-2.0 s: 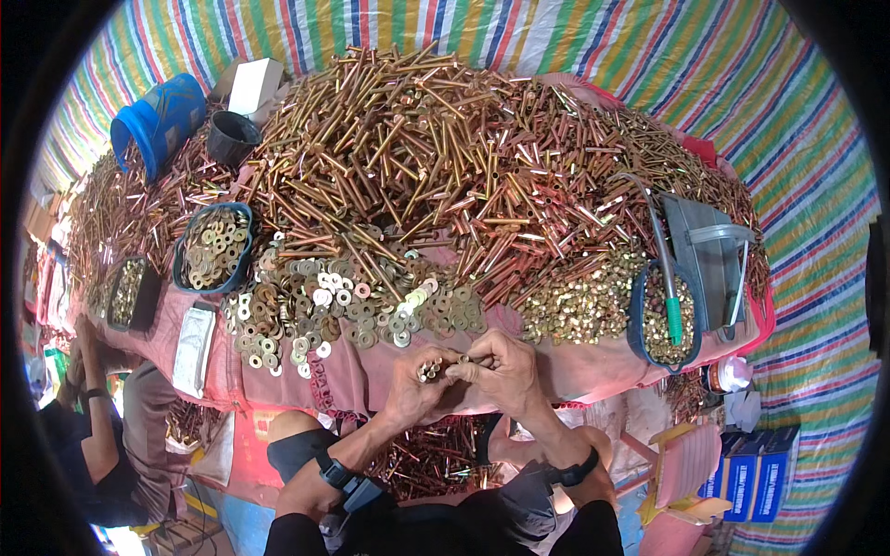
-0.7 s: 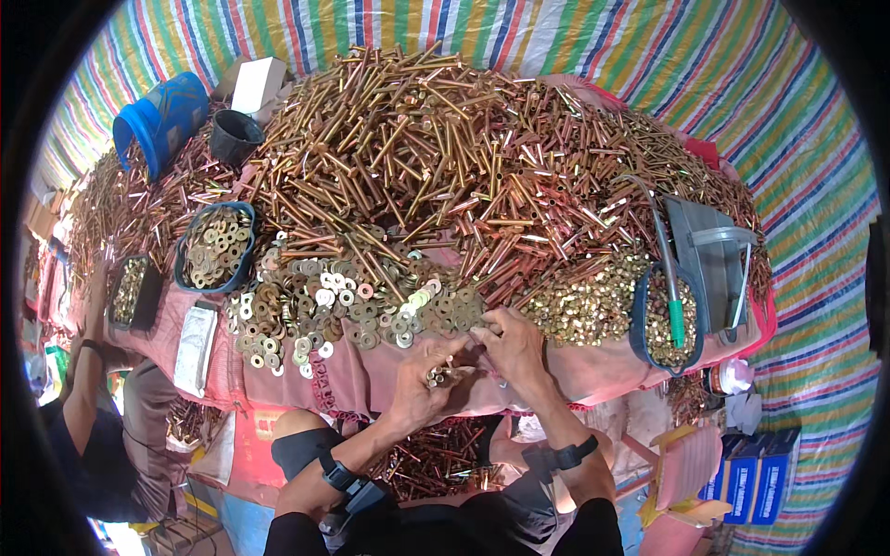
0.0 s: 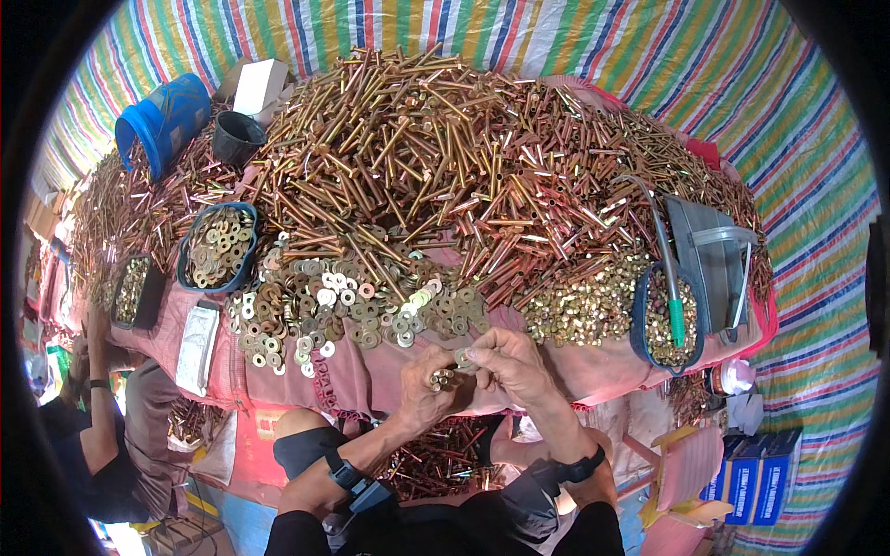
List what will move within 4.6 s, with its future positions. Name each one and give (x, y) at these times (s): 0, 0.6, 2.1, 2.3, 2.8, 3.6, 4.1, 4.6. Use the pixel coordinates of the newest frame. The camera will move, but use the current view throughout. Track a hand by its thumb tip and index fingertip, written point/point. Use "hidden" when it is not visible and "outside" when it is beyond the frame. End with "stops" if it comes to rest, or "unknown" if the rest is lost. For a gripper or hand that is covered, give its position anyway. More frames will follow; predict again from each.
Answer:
brass hex nut: hidden hidden hidden hidden (529, 305) (468, 348) (460, 351) (460, 356)
right hand: (473, 349)/(473, 356) (525, 304)/(545, 278) (462, 357)/(466, 337) (459, 370)/(462, 355) (518, 308)/(530, 302) (474, 357)/(467, 337) (469, 364)/(462, 340) (469, 362)/(462, 343)

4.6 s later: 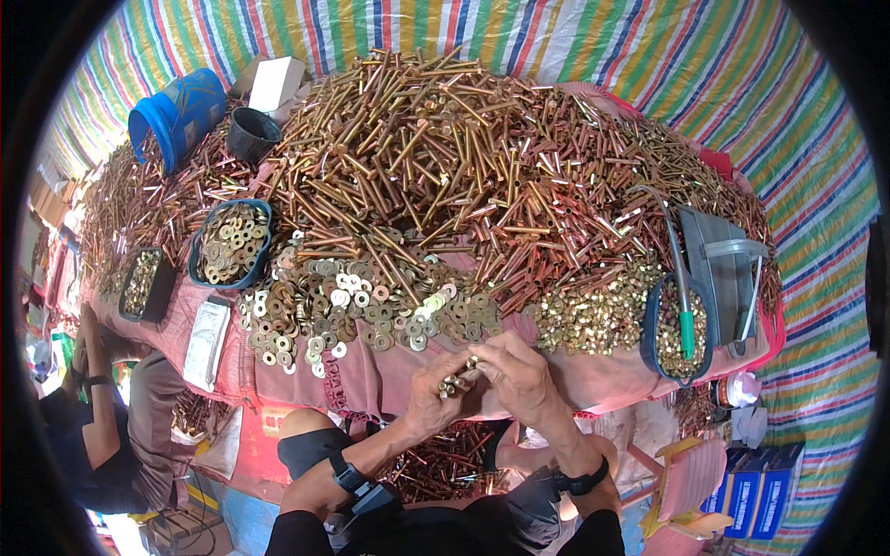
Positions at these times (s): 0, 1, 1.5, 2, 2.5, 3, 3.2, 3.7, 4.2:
bunch of brass-colored bolts: (452, 385) (445, 381) (441, 380) (439, 381) (420, 366) (427, 367) stops
left hand: (465, 379)/(474, 354) (470, 382)/(473, 365) (466, 384)/(470, 369) (470, 388)/(469, 374) (451, 355)/(455, 347) (455, 362)/(459, 355) stops
right hand: (482, 367)/(475, 348) (469, 376)/(473, 356) (467, 380)/(476, 363) (457, 387)/(468, 364) (513, 356)/(523, 336) (593, 296)/(614, 260) (590, 296)/(606, 259) (579, 297)/(582, 254) (581, 289)/(575, 258)

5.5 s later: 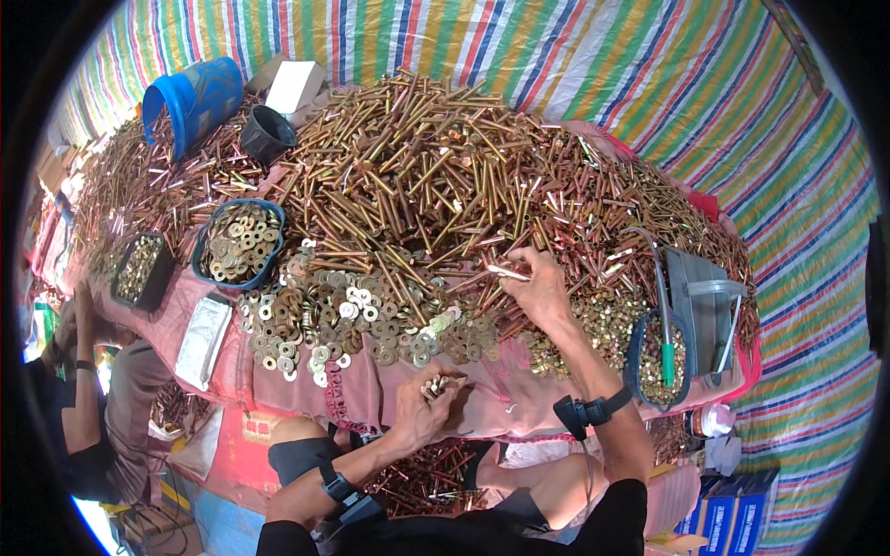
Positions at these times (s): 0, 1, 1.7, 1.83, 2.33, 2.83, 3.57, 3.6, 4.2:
copper-colored metal sleeve: (508, 272) (501, 379) (513, 394) (498, 404) (517, 371) hidden hidden hidden hidden
left hand: (455, 385)/(455, 380) (468, 389)/(463, 375) (474, 387)/(468, 379) (475, 392)/(469, 381) (473, 395)/(472, 385) (472, 397)/(468, 384) (460, 396)/(464, 377) stops
right hand: (508, 283)/(513, 264) (508, 359)/(509, 357) (505, 361)/(502, 366) (490, 372)/(487, 377) (518, 346)/(523, 341) (473, 360)/(481, 349) (538, 351)/(543, 344) (540, 350)/(545, 343) (514, 352)/(517, 346)

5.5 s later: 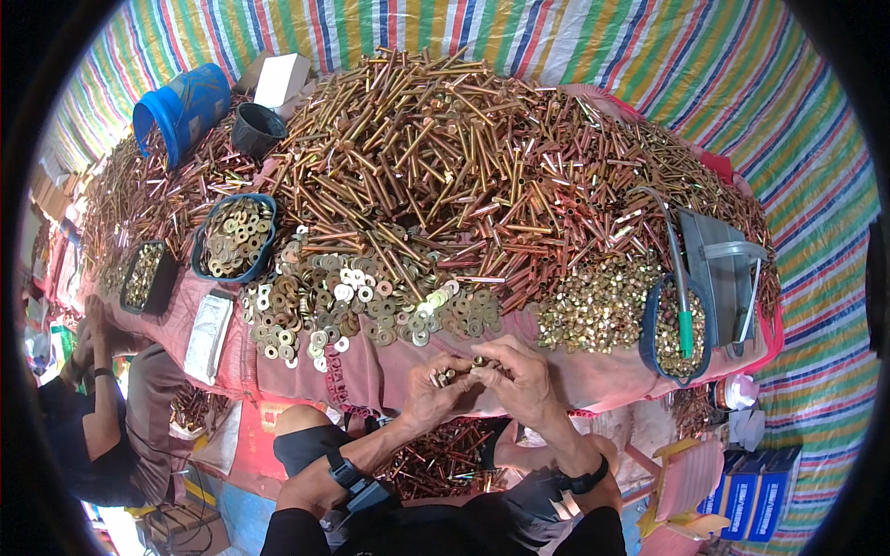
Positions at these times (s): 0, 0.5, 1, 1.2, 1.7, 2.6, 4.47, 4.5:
left hand: (473, 379)/(473, 369) (471, 379)/(471, 372) (470, 382)/(470, 372) (470, 383)/(469, 373) (469, 372)/(469, 368) (450, 368)/(451, 360) (461, 365)/(461, 358) (462, 365)/(462, 357)
right hand: (472, 372)/(480, 355) (467, 382)/(482, 364) (463, 378)/(480, 360) (463, 382)/(479, 364) (488, 357)/(499, 353) (531, 313)/(540, 313) (470, 361)/(477, 350) (468, 363)/(474, 351)

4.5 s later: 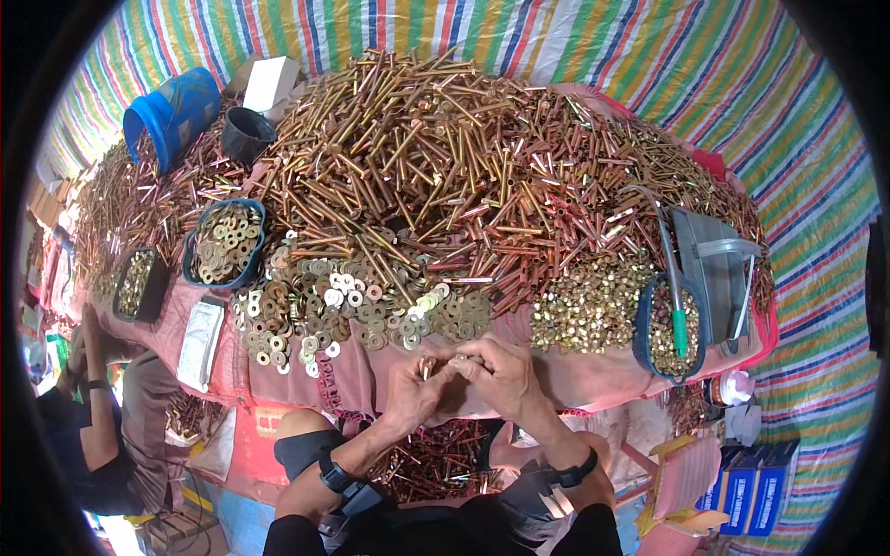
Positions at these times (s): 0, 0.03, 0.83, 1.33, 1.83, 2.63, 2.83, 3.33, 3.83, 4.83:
copper-colored metal sleeve: hidden hidden (520, 310) (496, 318) hidden hidden hidden hidden hidden hidden
brass hex nut: hidden hidden hidden hidden hidden (511, 337) (470, 338) (461, 340) hidden hidden
left hand: (453, 363)/(453, 356) (454, 363)/(454, 356) (455, 361)/(454, 351) (455, 366)/(458, 352) (456, 366)/(455, 344) (454, 360)/(455, 338) (455, 365)/(461, 342) (444, 372)/(460, 342) (439, 375)/(463, 346) (444, 378)/(461, 350)
right hand: (462, 360)/(468, 348) (460, 361)/(466, 349) (511, 328)/(520, 323) (487, 332)/(490, 311) (454, 364)/(455, 334) (509, 339)/(510, 335) (479, 348)/(475, 333) (470, 352)/(466, 336) (466, 359)/(461, 351) (467, 365)/(460, 345)

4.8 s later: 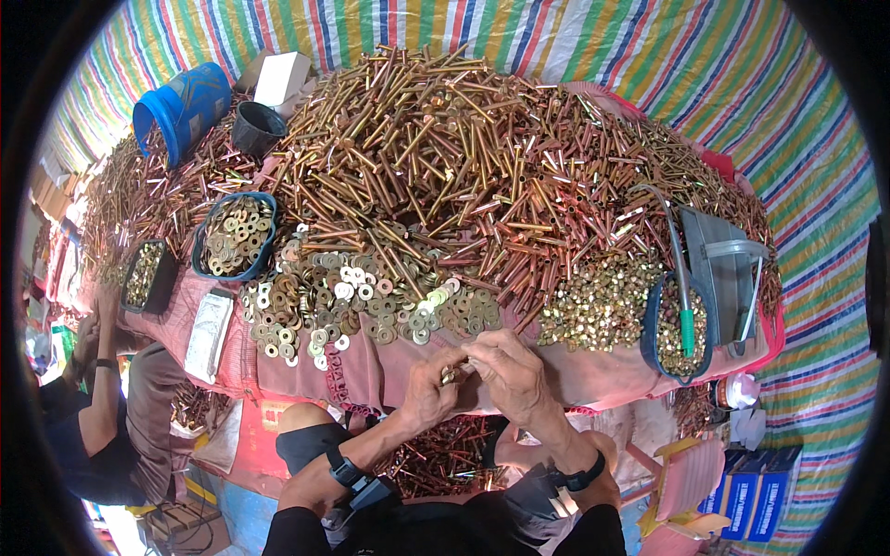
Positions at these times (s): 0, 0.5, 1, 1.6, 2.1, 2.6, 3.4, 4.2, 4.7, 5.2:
bunch of brass-colored bolts: (449, 374) (445, 375) (444, 374) (443, 376) (426, 346) (448, 358) (458, 357) (458, 361) (458, 362) (445, 359)
copper-colored metal sleeve: hidden hidden hidden hidden hidden hidden hidden (518, 317) (489, 344) hidden
flat metal washer: hidden hidden hidden hidden (481, 328) (481, 340) (475, 355) hidden hidden hidden
left hand: (452, 377)/(470, 350) (454, 374)/(467, 350) (453, 373)/(468, 355) (463, 373)/(469, 359) (440, 344)/(436, 325) (463, 362)/(460, 352) (473, 365)/(471, 356) (472, 368)/(472, 352) (466, 370)/(472, 351) (462, 361)/(458, 351)
right hand: (476, 365)/(470, 344) (462, 368)/(478, 352) (456, 371)/(471, 351) (469, 361)/(477, 351) (482, 339)/(489, 329) (485, 334)/(482, 346) (524, 323)/(531, 324) (525, 319)/(524, 312) (485, 347)/(494, 319) (532, 330)/(537, 322)

